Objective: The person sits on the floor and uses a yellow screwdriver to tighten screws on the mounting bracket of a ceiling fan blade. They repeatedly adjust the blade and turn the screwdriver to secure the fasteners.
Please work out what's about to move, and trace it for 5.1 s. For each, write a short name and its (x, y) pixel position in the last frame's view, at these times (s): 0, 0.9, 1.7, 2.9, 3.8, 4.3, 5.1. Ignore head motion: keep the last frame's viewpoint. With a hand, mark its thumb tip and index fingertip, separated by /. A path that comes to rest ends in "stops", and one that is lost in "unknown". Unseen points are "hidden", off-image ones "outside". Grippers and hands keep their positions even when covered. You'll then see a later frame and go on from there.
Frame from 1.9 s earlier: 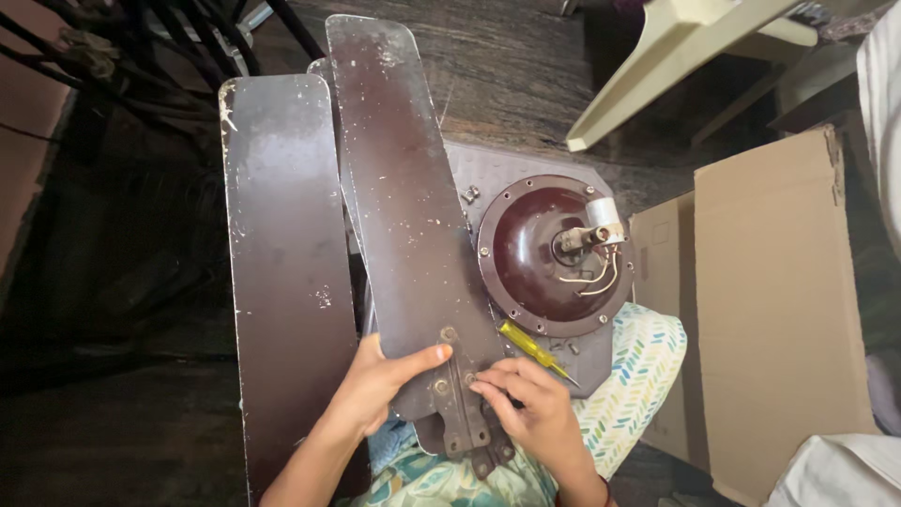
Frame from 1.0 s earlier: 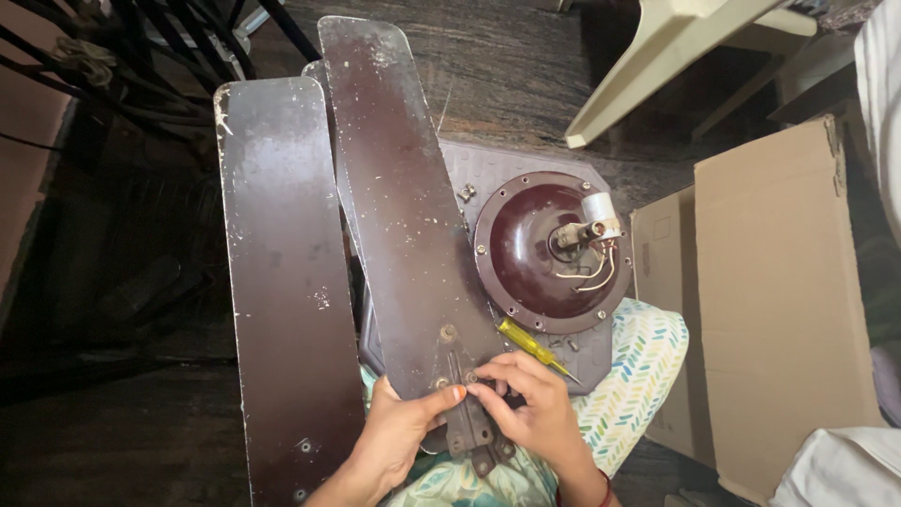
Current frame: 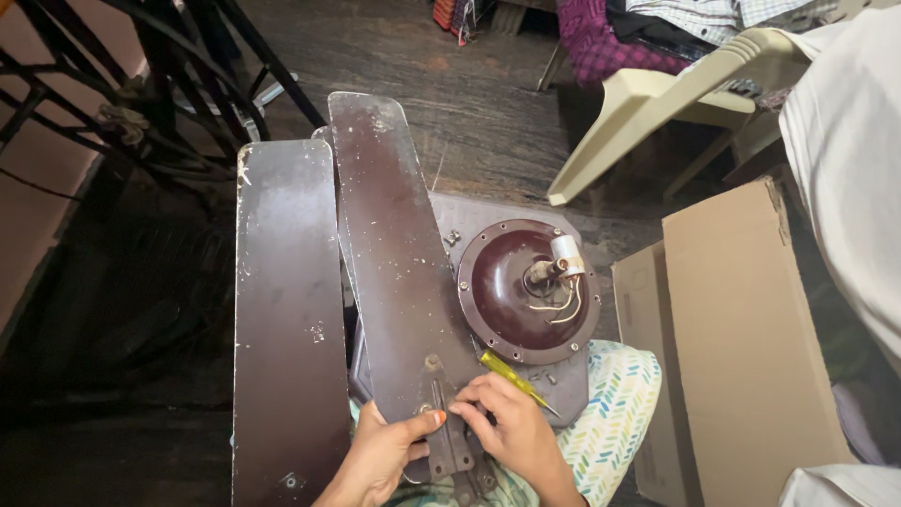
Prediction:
brown fan blade with metal bracket: (397, 275) (398, 274) (395, 230) (403, 237) stops
small metal nut: (452, 404) (453, 404) hidden hidden hidden (433, 361) (431, 362)
left hand: (437, 416)/(430, 395) (437, 415)/(429, 394) (414, 360)/(412, 340) (416, 366)/(412, 342) stops
right hand: (458, 409)/(463, 400) (465, 417)/(458, 395) (432, 366)/(437, 356) (436, 373)/(432, 355) (433, 364)/(436, 354) stops

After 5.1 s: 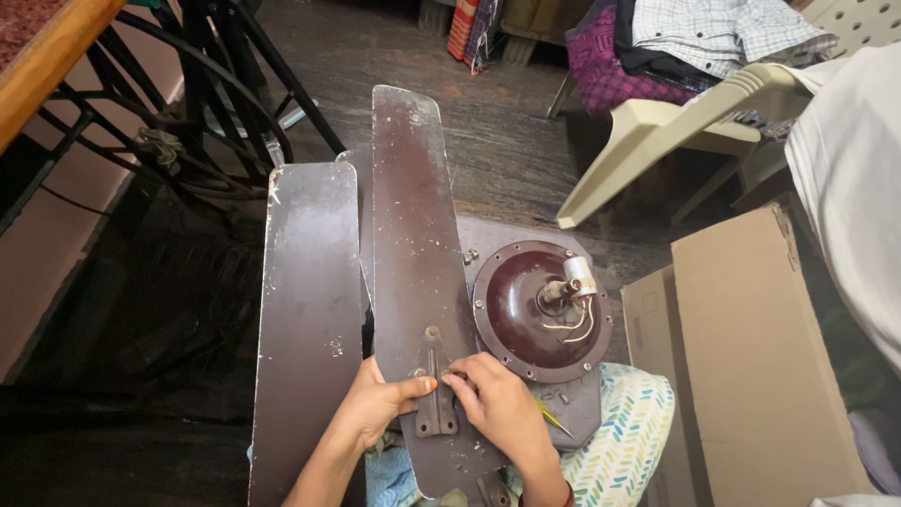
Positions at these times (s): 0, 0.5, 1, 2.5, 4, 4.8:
left hand: (429, 384)/(425, 360) (430, 383)/(424, 361) (430, 383)/(424, 360) (423, 389)/(416, 363) (428, 404)/(430, 372) (428, 404)/(430, 372)
right hand: (449, 380)/(453, 365) (448, 382)/(457, 365) (450, 390)/(454, 363) (573, 406)/(576, 396) (423, 387)/(426, 380) (423, 389)/(426, 380)

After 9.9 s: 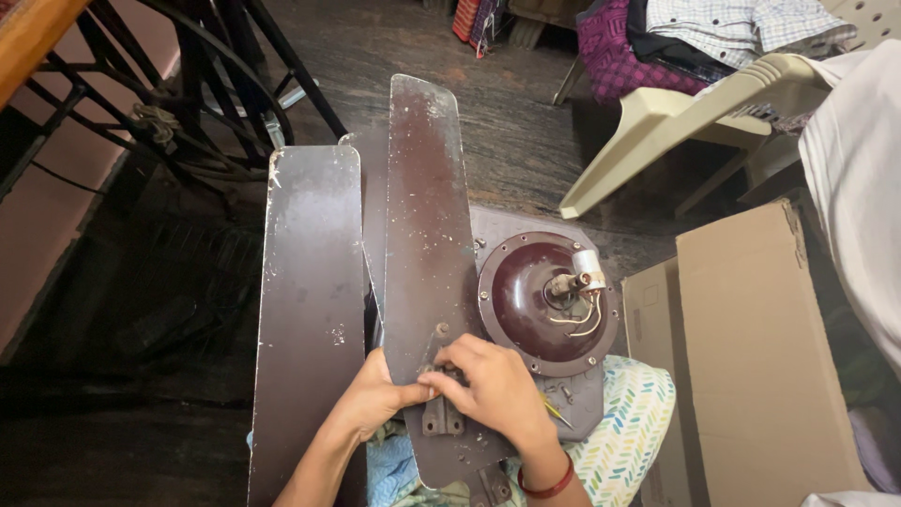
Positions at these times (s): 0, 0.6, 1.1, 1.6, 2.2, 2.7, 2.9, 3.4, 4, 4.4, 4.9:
right hand: (426, 379)/(441, 363) (463, 369)/(461, 355) (586, 393)/(591, 378) (589, 394)/(592, 379) (457, 387)/(450, 355) (457, 384)/(444, 345) (455, 385)/(445, 348) (457, 387)/(448, 350) (487, 391)/(483, 353) (584, 406)/(600, 381) (579, 399)/(594, 379)

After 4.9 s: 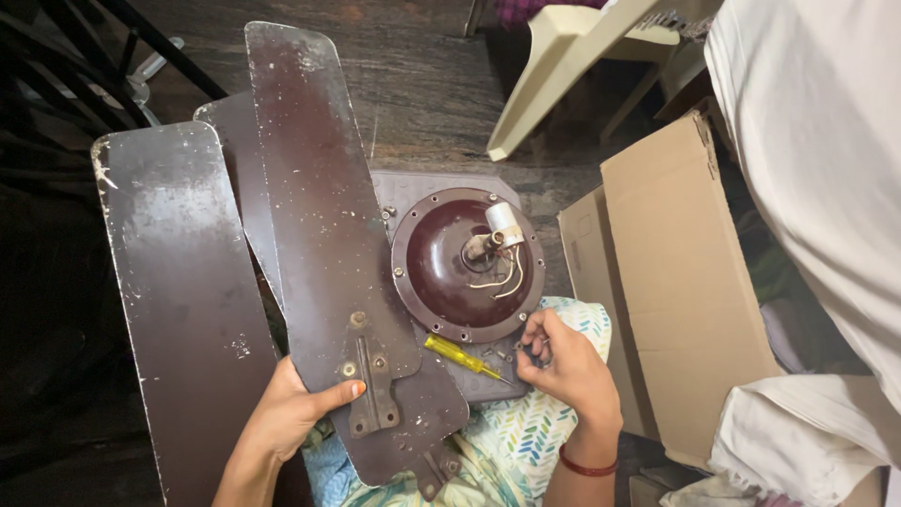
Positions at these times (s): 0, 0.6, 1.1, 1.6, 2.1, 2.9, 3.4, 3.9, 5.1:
brown fan blade with metal bracket: (322, 223) (329, 221) (327, 224) (326, 224) (329, 225) (328, 221) (325, 224) (327, 212) (294, 186)
left hand: (360, 387)/(350, 346) (366, 384)/(359, 342) (365, 392)/(354, 344) (365, 391)/(355, 349) (365, 392)/(358, 350) (370, 388)/(359, 334) (359, 384)/(354, 340) (341, 408)/(342, 354) (350, 407)/(338, 356)
right hand: (518, 358)/(531, 335) (447, 382)/(446, 361) (359, 381)/(338, 350) (357, 380)/(333, 351) (360, 384)/(336, 353) (524, 364)/(524, 344) (517, 361)/(518, 343) (425, 378)/(403, 349) (547, 344)/(541, 333)

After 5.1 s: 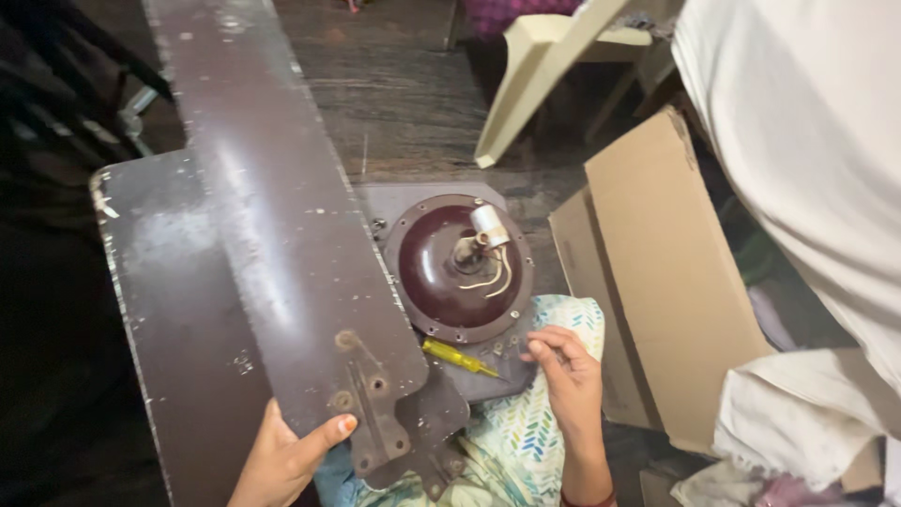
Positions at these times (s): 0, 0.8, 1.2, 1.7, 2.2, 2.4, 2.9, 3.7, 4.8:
brown fan blade with metal bracket: (282, 211) (331, 225) (320, 221) (300, 221) (306, 220) (303, 217) (295, 219) (308, 224) (295, 269)
left hand: (347, 421)/(333, 372) (376, 440)/(356, 377) (374, 434)/(360, 373) (379, 408)/(375, 378) (384, 409)/(377, 373) (375, 406)/(363, 363) (367, 410)/(352, 366) (369, 418)/(354, 373) (350, 366)/(349, 328)
right hand: (534, 347)/(528, 337) (441, 377)/(411, 374) (406, 378)/(377, 387) (389, 385)/(372, 365) (428, 371)/(393, 360) (453, 373)/(409, 367) (520, 353)/(512, 336) (485, 368)/(477, 351) (411, 354)/(421, 332)

